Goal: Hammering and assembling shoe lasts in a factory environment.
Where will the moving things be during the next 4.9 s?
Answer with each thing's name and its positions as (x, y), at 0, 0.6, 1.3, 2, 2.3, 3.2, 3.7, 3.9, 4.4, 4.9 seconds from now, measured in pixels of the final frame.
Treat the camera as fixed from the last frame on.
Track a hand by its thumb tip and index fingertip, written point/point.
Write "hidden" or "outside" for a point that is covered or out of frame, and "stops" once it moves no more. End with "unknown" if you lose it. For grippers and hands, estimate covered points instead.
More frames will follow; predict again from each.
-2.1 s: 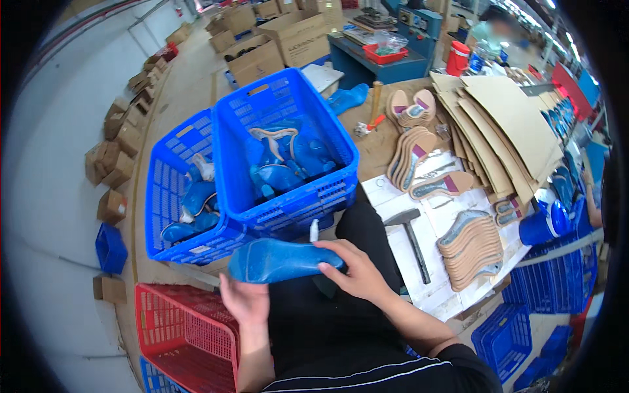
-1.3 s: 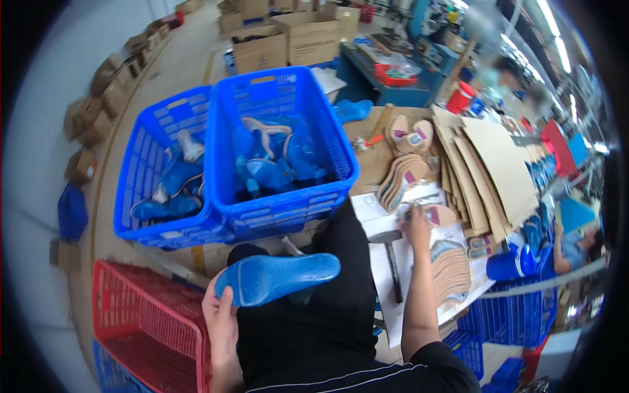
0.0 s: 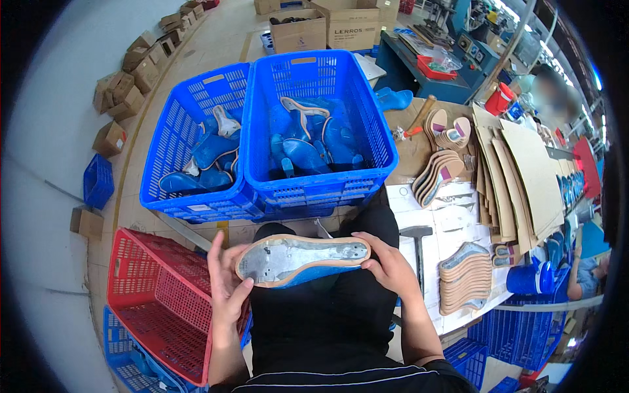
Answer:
tan and silver insole: (300, 256) (324, 250) (328, 241) (326, 243) (327, 243) (326, 245) (318, 243) (308, 245) (290, 261) (280, 272)
left hand: (255, 280)/(238, 240) (277, 297)/(296, 267) (280, 300)/(297, 269) (278, 303)/(295, 273) (279, 303)/(299, 271) (275, 307)/(294, 273) (276, 302)/(297, 268) (279, 300)/(300, 269) (286, 301)/(299, 271) (260, 305)/(255, 282)
right hand: (358, 263)/(358, 234) (362, 272)/(356, 239) (367, 256)/(349, 245) (369, 256)/(348, 246) (371, 260)/(350, 244) (481, 302)/(429, 303) (374, 279)/(365, 237) (334, 285)/(335, 234) (311, 299)/(312, 241) (314, 300)/(315, 243)

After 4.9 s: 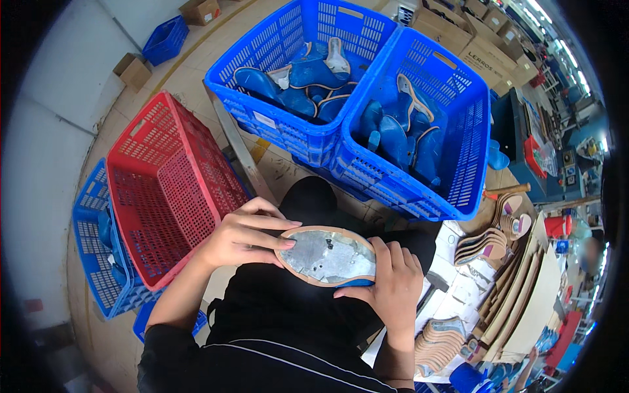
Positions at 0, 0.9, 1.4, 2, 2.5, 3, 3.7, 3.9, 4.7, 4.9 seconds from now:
blue shoe last: (339, 267) (348, 276) (357, 275) (355, 277) (355, 276) (355, 276) (360, 275) stops
tan and silver insole: (334, 257) (347, 261) (360, 265) (360, 265) (360, 265) (360, 265) (365, 264) stops
black hammer: (432, 288) (432, 288) (432, 288) (432, 288) (432, 288) (432, 288) (431, 286) (434, 284) (489, 326) (497, 368)
left hand: (279, 269)/(294, 246) (316, 291)/(353, 275) (304, 292)/(349, 273) (299, 290)/(341, 271) (298, 292)/(341, 271) (300, 290)/(337, 271) (306, 287)/(344, 270) (305, 288)/(343, 272) (310, 288)/(349, 273) (310, 288)/(349, 273)
right hand: (336, 295)/(376, 244) (338, 295)/(376, 246) (414, 291)/(401, 260) (404, 287)/(393, 262) (416, 282)/(394, 257) (412, 284)/(393, 261) (421, 295)/(434, 298) (429, 297)/(435, 300) (476, 339)/(470, 330) (472, 360)/(471, 334)

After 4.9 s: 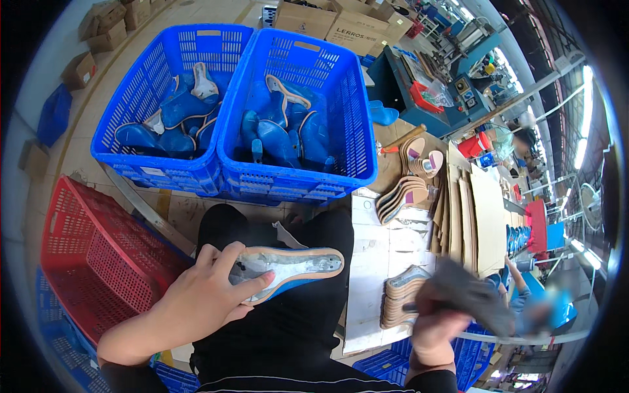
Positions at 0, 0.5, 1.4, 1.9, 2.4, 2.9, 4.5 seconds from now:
black hammer: (468, 298) (495, 300) (364, 251) (362, 252) (398, 270) (384, 286) (372, 254)
left hand: (248, 308)/(273, 281) (246, 303)/(272, 276) (247, 305)/(273, 275) (250, 306)/(275, 270) (264, 303)/(277, 261) (244, 284)/(279, 259) (241, 282)/(282, 258)
right hand: (433, 304)/(421, 282) (496, 319)/(488, 267) (327, 281)/(344, 262) (326, 281)/(340, 259) (378, 285)/(376, 269) (367, 296)/(381, 285) (367, 265)/(376, 265)

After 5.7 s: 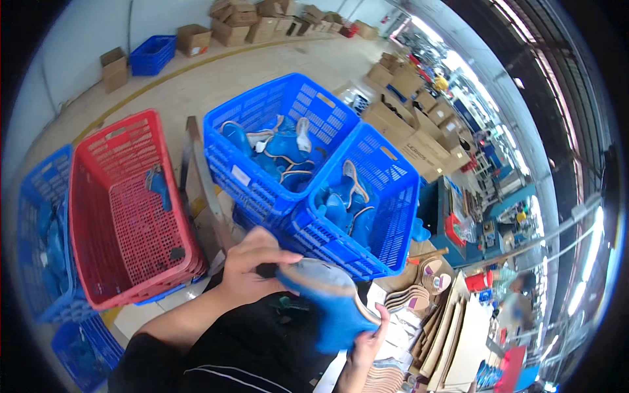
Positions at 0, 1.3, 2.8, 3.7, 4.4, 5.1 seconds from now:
blue shoe last: (332, 309) (294, 285) (286, 142) stops
tan and silver insole: (329, 281) (282, 225) (277, 127) (277, 127) hidden hidden
blue shoe last: (159, 187) (159, 187) (160, 191) (126, 207) (323, 342) (315, 300)
left hand: (293, 279)/(295, 252) (284, 240)/(292, 219) (178, 204)/(166, 208) (115, 245)/(129, 240) (269, 360)/(268, 350) (280, 271)/(269, 285)
right hand: (361, 323)/(367, 306) (283, 344)/(295, 300) (264, 188)/(280, 189) (251, 246)/(261, 217) (365, 348)/(356, 333) (361, 303)/(346, 295)

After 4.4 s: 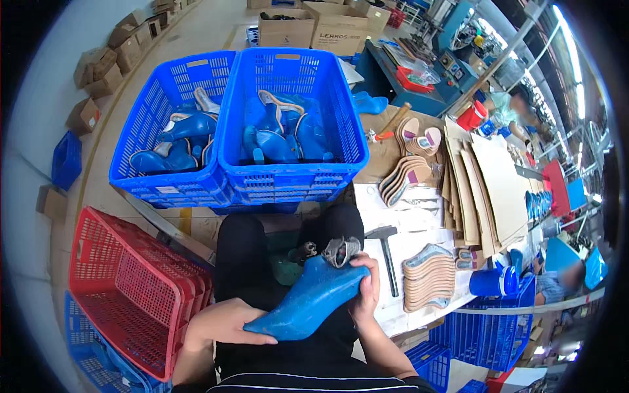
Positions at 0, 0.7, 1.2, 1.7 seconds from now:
blue shoe last: (313, 298) (279, 260) (267, 255) (270, 249)
left hand: (271, 344)/(271, 331) (220, 258)/(231, 273) (201, 237)/(210, 240) (218, 236)/(228, 244)
right hand: (366, 277)/(352, 262) (333, 229)/(318, 228) (352, 239)/(346, 236) (411, 262)/(422, 253)

